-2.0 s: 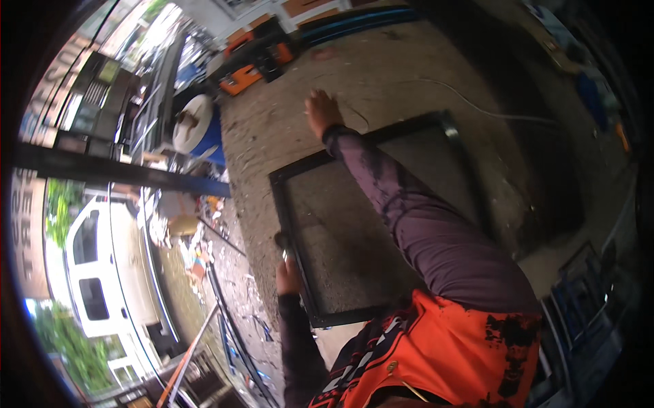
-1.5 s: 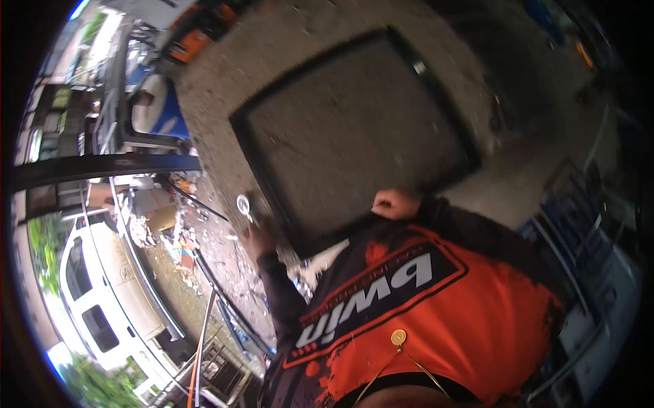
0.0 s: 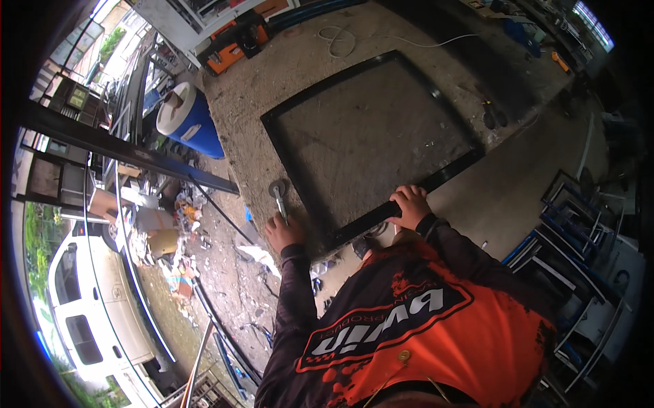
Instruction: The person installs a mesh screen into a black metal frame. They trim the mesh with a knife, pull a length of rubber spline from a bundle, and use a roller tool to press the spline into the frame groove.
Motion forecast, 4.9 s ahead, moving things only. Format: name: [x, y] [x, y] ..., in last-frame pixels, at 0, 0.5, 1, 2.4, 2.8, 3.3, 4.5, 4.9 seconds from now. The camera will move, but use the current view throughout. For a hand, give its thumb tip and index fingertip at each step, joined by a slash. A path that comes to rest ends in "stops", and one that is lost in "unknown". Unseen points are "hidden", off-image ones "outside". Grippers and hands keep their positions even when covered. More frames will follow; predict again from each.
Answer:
black-framed mesh screen: [368, 143] [371, 145] [364, 142] [365, 87] [319, 131] [311, 146] [316, 134] [318, 144]
metal spline roller tool: [280, 200] [280, 203] [278, 200] [264, 182] [289, 245] [335, 229] [338, 176] [334, 173]
gray rubber spline cord: [353, 41] [353, 41] [353, 41] [353, 41] [353, 41] [353, 41] [361, 33] [418, 40]
left hand: [289, 219]/[278, 214] [318, 212]/[303, 206] [285, 221]/[275, 221] [296, 191]/[290, 186] [317, 237]/[313, 237] [358, 235]/[351, 232] [354, 201]/[342, 194] [349, 193]/[337, 190]
right hand: [391, 219]/[394, 201] [403, 202]/[424, 182] [446, 157]/[472, 160] [434, 71]/[439, 58] [372, 81]/[364, 70] [360, 108]/[364, 87] [377, 61]/[378, 61] [424, 155]/[427, 149]

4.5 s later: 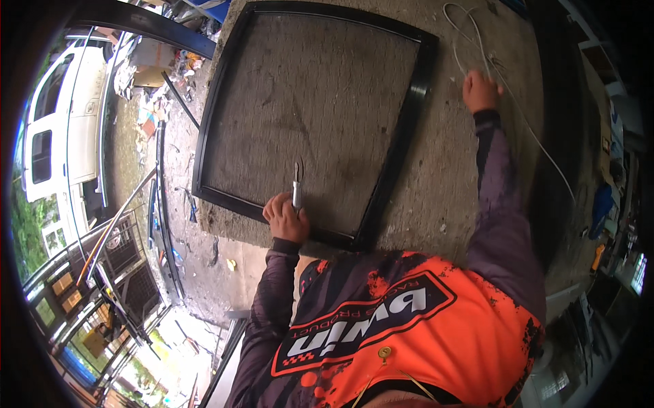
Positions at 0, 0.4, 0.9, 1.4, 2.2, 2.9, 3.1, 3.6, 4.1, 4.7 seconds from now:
black-framed mesh screen: [312, 120] [303, 135] stops
metal spline roller tool: [297, 186] [296, 181] [306, 187] [300, 199] [333, 253] [340, 251] [341, 248] [345, 244] [349, 239] [356, 245]
gray rubber spline cord: [480, 46] [521, 157] [500, 158] [490, 202] [500, 180] [500, 180] [499, 178] [498, 171] stops
left hand: [300, 213]/[292, 200] [300, 203]/[290, 194] [297, 209]/[289, 197] [290, 222]/[284, 212] [328, 267]/[329, 264] [333, 258]/[330, 259] [334, 256]/[329, 257] [339, 251]/[331, 250] [343, 251]/[333, 253] [345, 246]/[341, 238]
right hand: [466, 82]/[467, 83] [399, 232]/[409, 227] [445, 174]/[447, 176] [362, 210]/[364, 207] [357, 225]/[359, 224] [355, 224]/[355, 224] [356, 221]/[354, 222] [363, 210]/[353, 212] [364, 204]/[351, 209] [394, 251]/[404, 240]

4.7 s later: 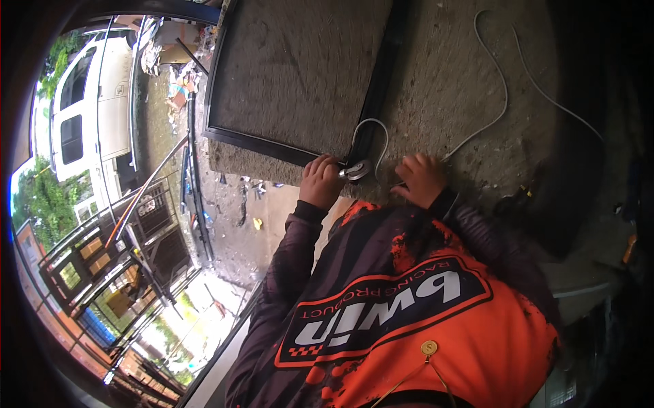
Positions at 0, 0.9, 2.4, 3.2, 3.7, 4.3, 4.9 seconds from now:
black-framed mesh screen: [298, 63] [310, 79] [309, 62] stops
metal spline roller tool: [349, 172] [347, 178] [345, 93] [336, 175] [336, 180] [346, 161] [344, 168]
gray rubber spline cord: [505, 97] [449, 25] [480, 93] [472, 90] [474, 96] [478, 96] [484, 96]
left hand: [342, 178]/[336, 167] [340, 184]/[332, 177] [356, 107]/[350, 110] [333, 189]/[326, 189] [336, 189]/[329, 192] [348, 176]/[341, 172] [345, 175]/[338, 175]
right hand: [394, 186]/[405, 174] [388, 25]/[396, 15] [392, 112]/[375, 91] [391, 109]/[377, 85] stops

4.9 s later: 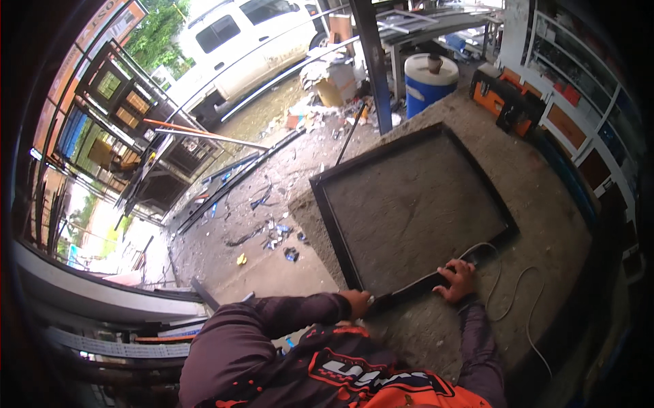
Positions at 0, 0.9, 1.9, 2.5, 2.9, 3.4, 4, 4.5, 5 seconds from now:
metal spline roller tool: [373, 299] [398, 286] [412, 281] [412, 282] [411, 283] [407, 284] [405, 283] [440, 262] [448, 256]
gray rubber spline cord: [493, 318] [487, 312] [528, 267] [528, 263] [515, 256] [532, 206] [511, 222] [507, 222] [505, 216]
left hand: [371, 304]/[363, 300] [391, 291]/[380, 287] [405, 286]/[396, 281] [406, 288]/[396, 285] [405, 289]/[396, 283] [401, 289]/[392, 284] [400, 288]/[391, 283] [428, 273]/[419, 268] [447, 262]/[436, 259]
right hand: [434, 291]/[442, 270] [433, 291]/[443, 267] [506, 250]/[496, 262] [514, 224]/[509, 230] [510, 216]/[512, 221] [538, 196]/[533, 194] [523, 208]/[525, 210] [522, 205]/[524, 207] [519, 202]/[520, 205]

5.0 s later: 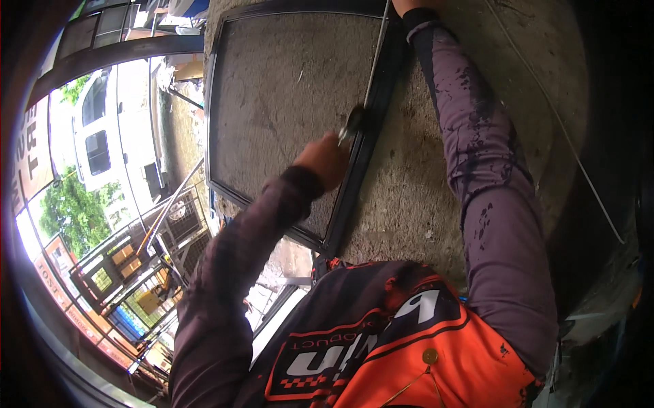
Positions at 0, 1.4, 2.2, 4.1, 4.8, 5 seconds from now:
metal spline roller tool: [347, 130] [366, 45] [379, 34] [435, 198] [455, 195] [455, 195]
gray rubber spline cord: [388, 5] outside [474, 14] [577, 101] [478, 79] [478, 79]
left hand: [351, 141]/[337, 147] [369, 57]/[350, 69] [375, 59]/[361, 65] [426, 204]/[423, 185] [219, 154]/[219, 153] [223, 160]/[225, 159]
right hand: outside outside/[399, 6] outside [546, 113]/[563, 99] [352, 221]/[373, 211] [367, 215]/[388, 209]

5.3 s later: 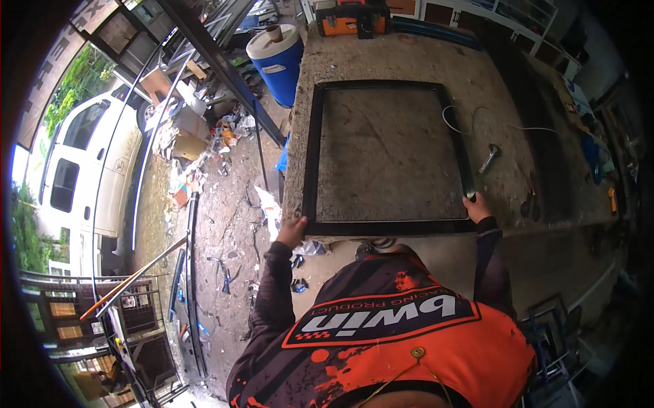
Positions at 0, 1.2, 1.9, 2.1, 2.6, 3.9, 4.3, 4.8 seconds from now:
black-framed mesh screen: [386, 155] [460, 137] [423, 72] [453, 87] [351, 87] [394, 158] stops
metal spline roller tool: [489, 158] [489, 158] [489, 158] [489, 158] [489, 158] [489, 158] [500, 155] [504, 170]
left hand: [306, 218]/[306, 219] [354, 172]/[366, 174] [426, 175]/[422, 175] [431, 187]/[428, 190] [355, 222]/[328, 226] [382, 194]/[370, 185] [341, 160]/[318, 155] [346, 155]/[324, 145]
right hand: [467, 196]/[475, 192] [529, 196]/[529, 178] [591, 79]/[562, 63] [589, 61]/[562, 57] [495, 60]/[469, 51] [463, 193]/[465, 204] [494, 153]/[501, 162] [512, 153]/[517, 156]

